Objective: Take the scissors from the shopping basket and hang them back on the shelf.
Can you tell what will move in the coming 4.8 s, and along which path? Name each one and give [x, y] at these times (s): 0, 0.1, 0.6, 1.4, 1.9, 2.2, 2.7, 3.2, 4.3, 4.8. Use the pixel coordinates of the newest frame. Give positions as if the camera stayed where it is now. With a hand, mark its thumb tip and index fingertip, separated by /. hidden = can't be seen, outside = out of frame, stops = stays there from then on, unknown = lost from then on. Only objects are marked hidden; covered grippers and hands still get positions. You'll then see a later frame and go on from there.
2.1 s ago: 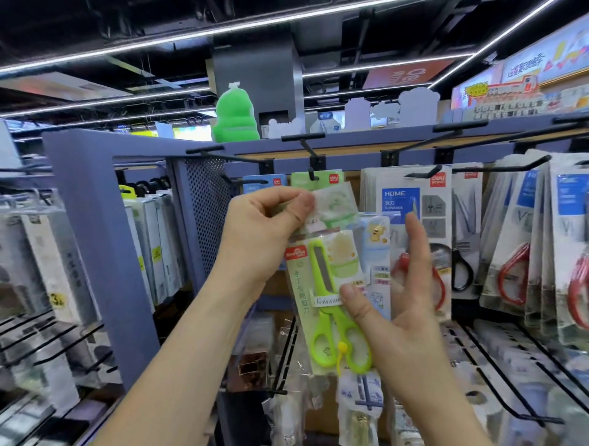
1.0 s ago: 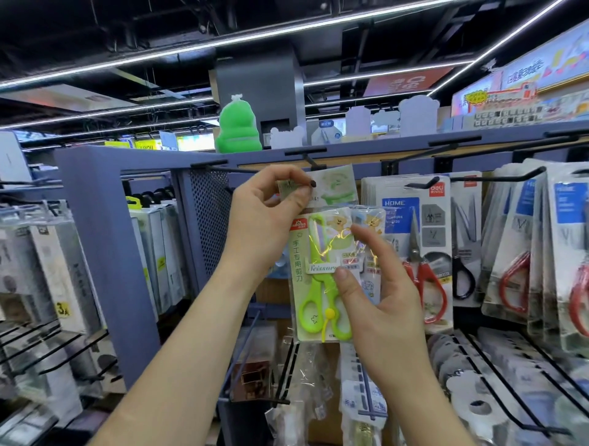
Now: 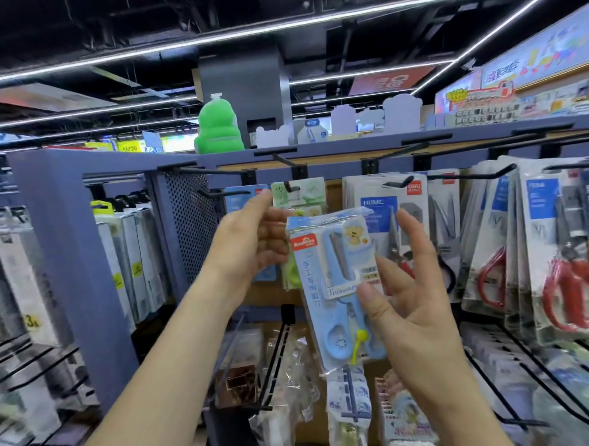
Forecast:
light blue craft scissors pack: [338, 287] [330, 292] [303, 262] [300, 265] [298, 242] [303, 231] stops
left hand: [277, 194]/[297, 220] [296, 198]/[315, 225] [289, 183]/[287, 166] [282, 183]/[275, 176] [288, 232]/[286, 202] [292, 232]/[296, 201] [331, 356]/[349, 350] outside outside outside
right hand: [365, 288]/[397, 210] [354, 291]/[378, 218] [320, 271]/[321, 221] [312, 267]/[309, 231] [322, 297]/[314, 256] [341, 328]/[325, 292] outside/[459, 413] unknown

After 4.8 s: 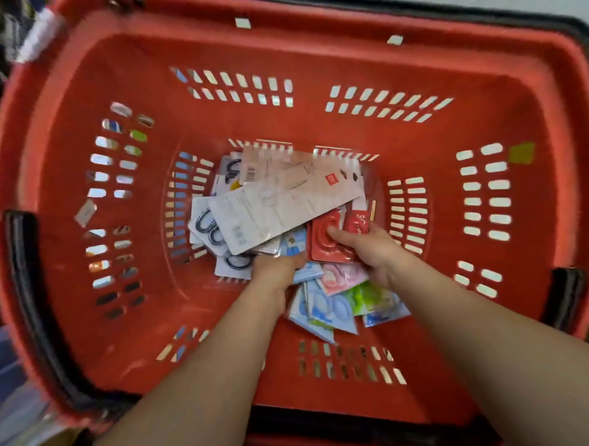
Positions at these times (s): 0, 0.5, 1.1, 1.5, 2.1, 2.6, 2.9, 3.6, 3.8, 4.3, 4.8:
blue scissors pack with bear: [299, 255] [219, 238] [51, 151] outside hidden hidden hidden hidden hidden hidden hidden
green scissors pack with bear: hidden [296, 304] [263, 251] hidden hidden hidden hidden hidden hidden hidden hidden
red 210mm scissors pack: [342, 230] [404, 232] [455, 204] hidden hidden hidden hidden hidden hidden hidden hidden
red 210mm scissors pack: [318, 241] [359, 252] [342, 236] hidden hidden hidden hidden hidden hidden hidden hidden
pink scissors pack: [341, 277] [395, 321] hidden hidden hidden hidden hidden hidden hidden hidden hidden
left hand: [312, 254]/[299, 255] [251, 284]/[237, 256] [167, 257]/[111, 201] unknown
right hand: [325, 235]/[335, 229] [393, 257]/[398, 229] [439, 301]/[441, 245] unknown

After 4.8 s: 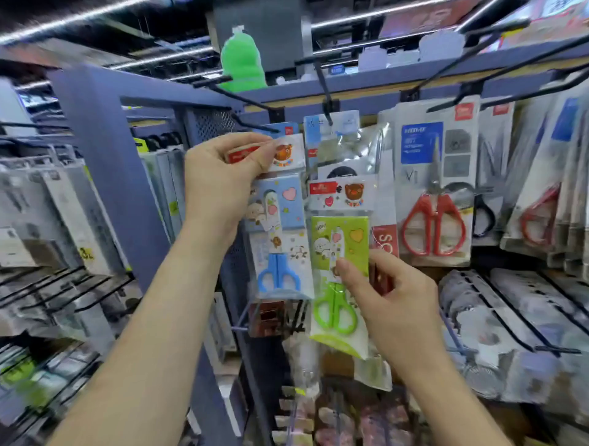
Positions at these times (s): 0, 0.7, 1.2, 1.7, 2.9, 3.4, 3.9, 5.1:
blue scissors pack with bear: [274, 219] [245, 189] [246, 174] [248, 173] [330, 182] [339, 185] [332, 176] [307, 114]
green scissors pack with bear: [341, 265] [345, 253] [342, 247] [324, 255] [392, 237] [400, 241] [396, 246] [346, 201]
red 210mm scissors pack: [379, 216] [380, 199] [379, 189] [358, 203] [431, 161] [432, 173] [429, 180] [392, 199]
red 210mm scissors pack: hidden [306, 187] [301, 187] [287, 205] hidden hidden [357, 180] [354, 301]
left hand: [276, 146]/[275, 143] [228, 122]/[224, 105] [228, 111]/[226, 98] [245, 90]/[238, 90] [340, 89]/[338, 98] [340, 97]/[334, 94] [324, 131]/[322, 118] [343, 116]/[344, 113]
right hand: [345, 261]/[340, 267] [345, 254]/[349, 248] [343, 250]/[347, 238] [322, 254]/[319, 246] [391, 230]/[394, 242] [406, 239]/[403, 222] [401, 240]/[400, 230] [349, 249]/[348, 241]

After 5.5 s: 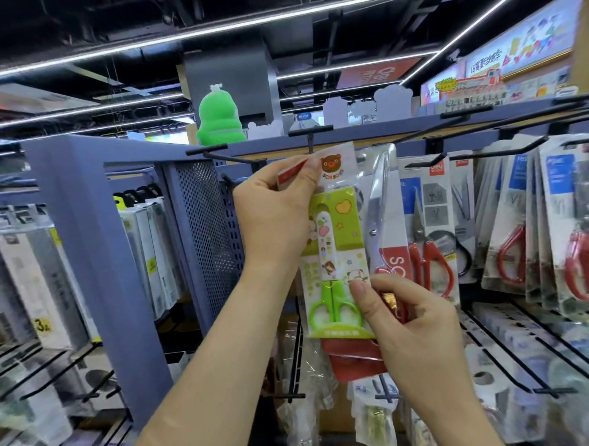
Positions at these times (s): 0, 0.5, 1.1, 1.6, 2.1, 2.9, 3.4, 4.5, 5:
green scissors pack with bear: [333, 244] [330, 249] [319, 224] [316, 203] [316, 203] hidden hidden hidden hidden
red 210mm scissors pack: [385, 253] [381, 256] [407, 249] [401, 295] [436, 333] outside outside outside outside
red 210mm scissors pack: [359, 366] [355, 368] [355, 262] [342, 302] hidden hidden outside outside outside
left hand: [315, 161]/[314, 161] [303, 179]/[296, 163] [311, 200]/[303, 171] [345, 237]/[320, 209] [386, 282]/[384, 267] outside outside outside outside
right hand: [356, 286]/[351, 294] [354, 283]/[349, 295] [386, 309]/[386, 277] [406, 353]/[438, 267] [518, 346]/[482, 306] outside outside outside outside

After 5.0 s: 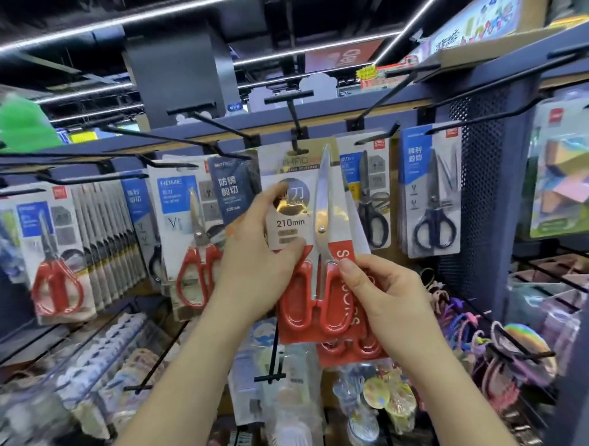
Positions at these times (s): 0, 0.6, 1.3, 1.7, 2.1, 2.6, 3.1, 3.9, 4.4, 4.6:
red 210mm scissors pack: [310, 241] [306, 219] [302, 147] hidden hidden hidden hidden hidden hidden hidden
red 210mm scissors pack: [359, 267] [378, 243] [344, 253] [309, 234] [307, 242] [306, 228] [308, 224] [321, 211] [310, 216] [298, 215]
left hand: [302, 234]/[291, 177] [290, 216]/[283, 167] [312, 166]/[317, 158] [288, 136]/[290, 138] [288, 143]/[292, 151] [284, 140]/[289, 152] [288, 195]/[259, 133] [271, 255]/[280, 218] [265, 257]/[280, 220] [293, 277]/[305, 262]
right hand: [342, 258]/[329, 264] [383, 269]/[381, 240] [366, 290]/[370, 244] [328, 267]/[336, 217] [323, 265]/[331, 221] [325, 287]/[316, 285] [329, 270]/[324, 271] [349, 252]/[351, 258] [339, 274]/[345, 267] [360, 301]/[363, 276]

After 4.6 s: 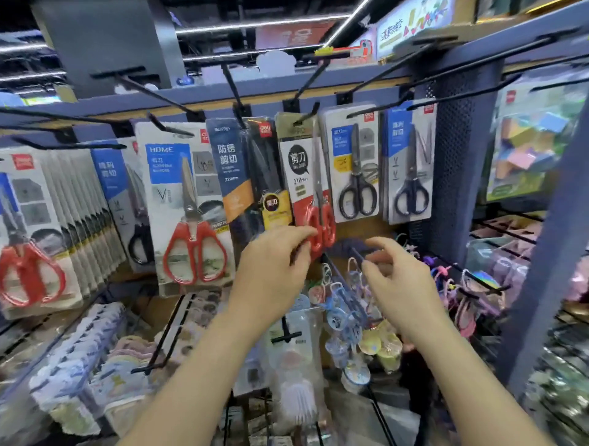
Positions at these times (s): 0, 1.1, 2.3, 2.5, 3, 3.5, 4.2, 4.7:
left hand: [305, 243]/[314, 229] outside outside outside outside outside outside outside
right hand: [363, 261]/[363, 241] outside outside outside outside outside outside outside

